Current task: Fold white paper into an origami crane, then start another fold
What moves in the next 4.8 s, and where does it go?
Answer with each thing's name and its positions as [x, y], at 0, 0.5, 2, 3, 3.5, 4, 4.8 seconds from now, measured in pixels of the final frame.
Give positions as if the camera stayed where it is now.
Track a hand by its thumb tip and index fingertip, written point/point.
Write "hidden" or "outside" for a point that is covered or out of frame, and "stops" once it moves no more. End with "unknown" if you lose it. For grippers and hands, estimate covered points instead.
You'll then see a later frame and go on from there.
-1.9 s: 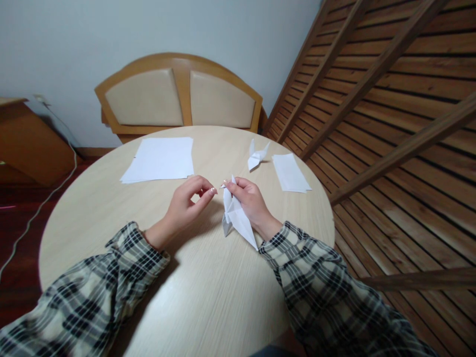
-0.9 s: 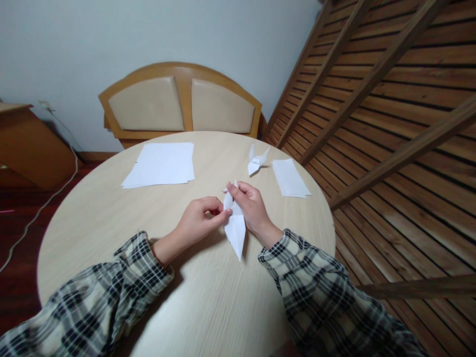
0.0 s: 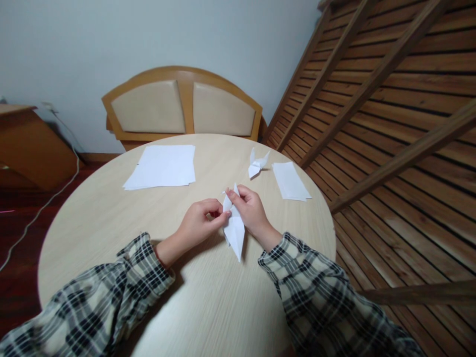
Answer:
white origami crane: [234, 224] [233, 222] [227, 191] [227, 199] stops
left hand: [228, 214]/[220, 223] [229, 213]/[220, 223] [221, 198]/[218, 207] [223, 200]/[222, 209] [223, 198]/[219, 211] [220, 195]/[216, 209] [218, 196]/[216, 209]
right hand: [226, 189]/[235, 204] [236, 183]/[233, 199] [238, 184]/[237, 194] [228, 187]/[230, 195] [229, 187]/[228, 203] [239, 183]/[234, 199] [234, 184]/[233, 201]

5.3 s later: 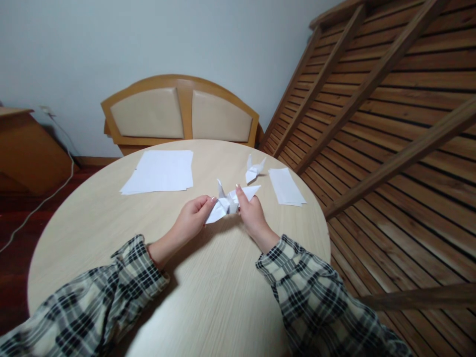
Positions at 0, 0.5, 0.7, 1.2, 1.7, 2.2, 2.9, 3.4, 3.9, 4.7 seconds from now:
white origami crane: [229, 204] [229, 203] [229, 204] [228, 203] [230, 203] [227, 203] [222, 203] [223, 201] [226, 196] [254, 179]
left hand: [218, 200]/[215, 213] [216, 199]/[213, 212] [217, 199]/[213, 212] [216, 199]/[212, 212] [222, 208]/[222, 214] [221, 211]/[222, 214] [215, 207]/[216, 213] [210, 197]/[209, 209] [193, 186]/[190, 205] [190, 188]/[189, 204]
right hand: [236, 186]/[235, 203] [237, 186]/[234, 203] [237, 186]/[234, 202] [237, 186]/[234, 202] [237, 186]/[237, 201] [234, 186]/[232, 199] [231, 188]/[230, 201] [232, 188]/[231, 199] [241, 185]/[242, 202] [270, 177]/[270, 185]

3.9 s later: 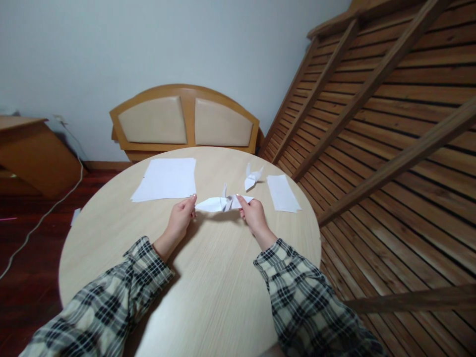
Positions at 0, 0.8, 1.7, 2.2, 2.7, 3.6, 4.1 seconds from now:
white origami crane: [225, 203] [252, 186] stops
white paper sheet: [168, 178] [168, 178] [168, 178] [168, 178] [168, 177] [189, 186] [197, 201]
right hand: [238, 193]/[240, 209] [267, 184]/[267, 191] [237, 188]/[234, 179] [186, 200]/[186, 189] [188, 194]/[188, 201] [205, 206]/[202, 205] [219, 228]/[216, 228]

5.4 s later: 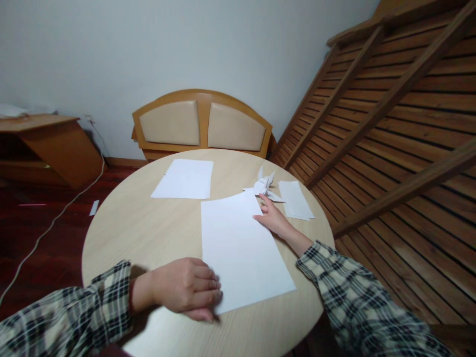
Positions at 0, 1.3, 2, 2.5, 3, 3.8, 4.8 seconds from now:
white paper sheet: [239, 245] [228, 240] [229, 242] [228, 245] [227, 270] [216, 275] [218, 261]
left hand: [215, 319]/[225, 304] [202, 191]/[204, 190] [205, 189]/[211, 188] [213, 195]/[211, 186] [229, 206]/[228, 193] [236, 215]/[231, 224] [224, 221]/[214, 228]
right hand: [253, 217]/[259, 195] [252, 223]/[237, 209] [240, 239]/[219, 234] [240, 246]/[219, 240] [239, 198]/[237, 199] [233, 203]/[236, 207] [251, 193]/[246, 195]

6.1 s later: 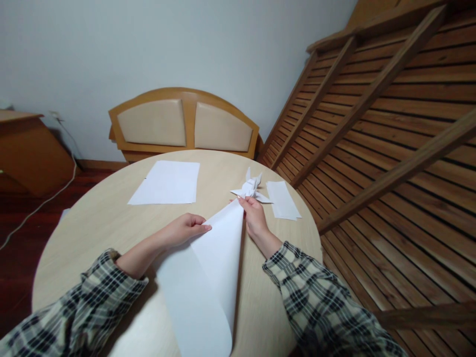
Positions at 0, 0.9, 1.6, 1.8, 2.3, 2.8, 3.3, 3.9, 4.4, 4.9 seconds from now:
white paper sheet: [206, 273] [201, 293] [210, 289] [208, 290] [219, 289] [216, 288] [214, 287] [220, 269] [221, 275] [220, 289]
left hand: [213, 228]/[204, 238] [219, 226]/[211, 234] [221, 227]/[215, 236] [221, 226]/[217, 234] [228, 235]/[226, 238] [229, 235]/[226, 235] [225, 230]/[218, 239] [211, 216]/[206, 223] [207, 209]/[204, 213] [212, 216]/[208, 220]
right hand: [237, 197]/[238, 201] [216, 212]/[218, 216] [223, 204]/[215, 209] [224, 203]/[216, 208] [228, 200]/[221, 204] [228, 200]/[223, 204] [228, 199]/[222, 202] [213, 227]/[210, 227] [212, 236]/[211, 232] [213, 225]/[211, 234]

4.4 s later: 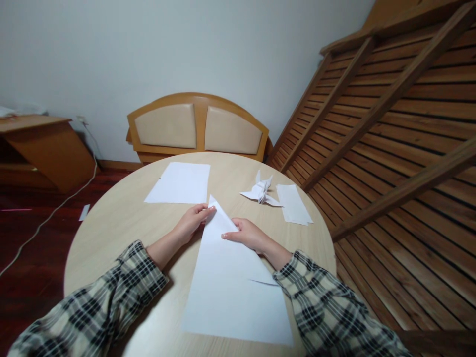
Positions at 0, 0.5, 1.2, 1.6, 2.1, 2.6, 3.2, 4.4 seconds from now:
white paper sheet: [231, 276] [230, 289] [230, 290] [230, 290] [230, 290] [231, 298] stops
left hand: [218, 210]/[215, 214] [223, 217]/[219, 221] [226, 220]/[225, 223] [226, 221]/[226, 223] [225, 219]/[226, 217] [224, 214]/[225, 218] [223, 212]/[219, 219] [222, 210]/[223, 214]
right hand: [222, 237]/[221, 232] [224, 226]/[221, 235] [223, 227]/[222, 235] [223, 226]/[222, 235] [222, 225]/[224, 235] [220, 229]/[226, 240] [219, 231]/[224, 242] [220, 230]/[223, 241]

